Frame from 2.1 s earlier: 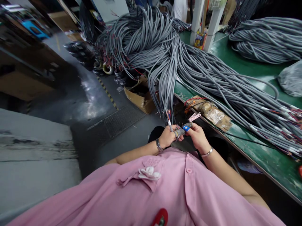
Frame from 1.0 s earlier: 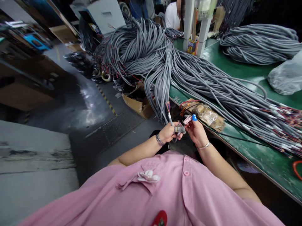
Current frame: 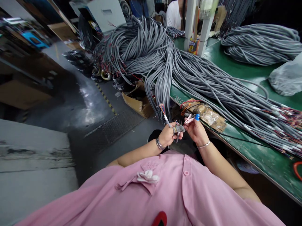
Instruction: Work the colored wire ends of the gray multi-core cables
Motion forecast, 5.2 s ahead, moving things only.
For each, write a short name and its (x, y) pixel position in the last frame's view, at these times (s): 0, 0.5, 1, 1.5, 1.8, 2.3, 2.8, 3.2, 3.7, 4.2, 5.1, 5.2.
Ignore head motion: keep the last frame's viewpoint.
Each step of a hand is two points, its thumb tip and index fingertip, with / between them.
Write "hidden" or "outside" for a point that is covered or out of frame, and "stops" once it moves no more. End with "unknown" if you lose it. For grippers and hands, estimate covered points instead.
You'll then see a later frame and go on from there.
gray multi-core cable with colored wire ends: (171, 127) (171, 129) (172, 128) (172, 128) (172, 128) (169, 131) (173, 133) (169, 131) (175, 128) (171, 131) (172, 127) (173, 127)
left hand: (182, 128)/(182, 130) (182, 130)/(182, 132) (183, 127)/(182, 129) (183, 128)/(182, 130) (184, 128)/(183, 130) (179, 131)/(179, 133) (184, 137)/(183, 139) (181, 130)/(180, 133) (187, 127)/(185, 131) (183, 131)/(181, 134) (185, 126)/(182, 129) (185, 126)/(182, 129)
right hand: (196, 115)/(189, 119) (200, 116)/(189, 120) (196, 116)/(190, 119) (195, 116)/(190, 118) (196, 116)/(190, 119) (192, 125)/(187, 126) (182, 132)/(181, 133) (195, 120)/(189, 124) (196, 115)/(190, 119) (188, 131)/(186, 130) (197, 116)/(188, 121) (197, 115)/(189, 119)

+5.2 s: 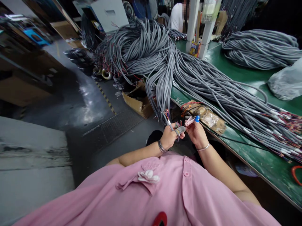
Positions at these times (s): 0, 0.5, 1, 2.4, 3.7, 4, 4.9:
gray multi-core cable with colored wire ends: (173, 129) (170, 131) (160, 134) (173, 136) stops
left hand: (185, 127)/(182, 131) (181, 132)/(179, 134) (172, 133)/(173, 135) (177, 138)/(176, 142) (177, 137)/(176, 141) (177, 137)/(176, 142) (177, 139)/(176, 144)
right hand: (197, 117)/(189, 121) (199, 122)/(191, 125) (192, 132)/(191, 132) (178, 135)/(179, 137) (178, 133)/(179, 135) (179, 134)/(179, 135) (180, 135)/(180, 139)

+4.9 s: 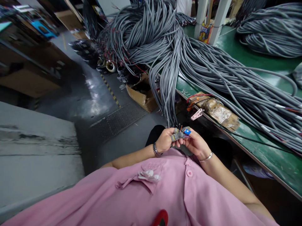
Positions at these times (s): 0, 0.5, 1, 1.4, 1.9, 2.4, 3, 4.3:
gray multi-core cable with colored wire ends: (180, 132) (180, 132) (181, 131) (187, 126) (189, 125) stops
left hand: (182, 135)/(181, 140) (182, 135)/(179, 139) (182, 132)/(179, 136) (186, 125)/(185, 129) (187, 124)/(189, 126) (187, 126)/(189, 127) stops
right hand: (186, 130)/(185, 135) (191, 127)/(186, 131) (199, 124)/(196, 128) (203, 113)/(196, 117) (206, 112)/(196, 114) (208, 112)/(197, 116) (202, 113)/(196, 116) (203, 112)/(197, 116)

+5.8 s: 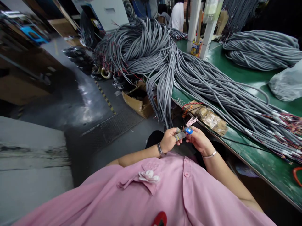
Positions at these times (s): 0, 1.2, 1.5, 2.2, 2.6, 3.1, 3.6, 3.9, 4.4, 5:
gray multi-core cable with colored wire ends: (182, 132) (183, 129) (184, 129) (184, 130) (182, 130) (183, 129) (183, 130) (182, 130) (178, 138) (176, 136)
left hand: (185, 134)/(182, 137) (184, 130)/(182, 133) (185, 130)/(183, 133) (185, 131)/(183, 135) (183, 131)/(181, 135) (184, 130)/(182, 134) (185, 130)/(183, 134) (182, 132)/(180, 135) (183, 143)/(180, 144) (180, 138)/(180, 142)
right hand: (187, 130)/(187, 132) (196, 119)/(191, 124) (195, 120)/(191, 124) (198, 119)/(190, 124) (196, 119)/(191, 122) (195, 119)/(192, 123) (196, 119)/(192, 123) (199, 119)/(190, 124) (181, 137)/(181, 138) (183, 137)/(182, 136)

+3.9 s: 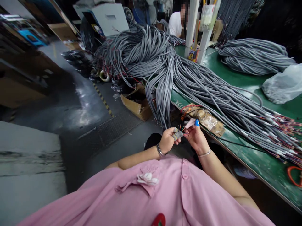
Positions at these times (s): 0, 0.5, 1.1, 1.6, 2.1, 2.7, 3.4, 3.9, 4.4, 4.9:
gray multi-core cable with colored wire ends: (181, 132) (177, 139) (175, 138) (175, 141) (174, 141) (173, 138) (174, 138) (176, 141) (177, 141) (174, 138)
left hand: (181, 133)/(179, 136) (182, 144)/(179, 145) (179, 139)/(179, 144) (181, 144)/(180, 147) (182, 146)/(180, 150) (179, 140)/(178, 146) (179, 140)/(179, 145) (180, 143)/(179, 148) (178, 142)/(178, 146) (177, 140)/(177, 145)
right hand: (197, 121)/(188, 126) (180, 139)/(180, 140) (182, 139)/(181, 138) (181, 138)/(180, 135) (178, 139)/(178, 140) (179, 135)/(178, 136) (178, 136)/(179, 138) (187, 130)/(185, 133) (186, 131)/(184, 134) (179, 138)/(180, 139)

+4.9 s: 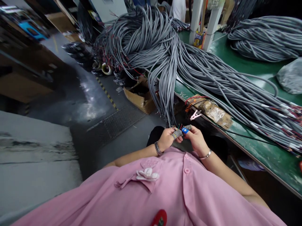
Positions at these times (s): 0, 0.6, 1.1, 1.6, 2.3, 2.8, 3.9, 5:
gray multi-core cable with colored wire ends: (179, 130) (178, 127) (178, 127) (177, 127) (179, 130) (179, 130) (181, 132) (188, 123)
left hand: (181, 132)/(182, 137) (180, 128)/(181, 133) (180, 128)/(181, 132) (179, 129)/(180, 131) (181, 133)/(181, 135) (181, 132)/(181, 134) (183, 133)/(181, 138) (191, 125)/(189, 128)
right hand: (183, 130)/(185, 131) (184, 129)/(185, 130) (185, 130)/(185, 131) (183, 133)/(185, 136) (185, 131)/(186, 132) (185, 130)/(186, 132) (190, 127)/(193, 125) (202, 111)/(196, 116)

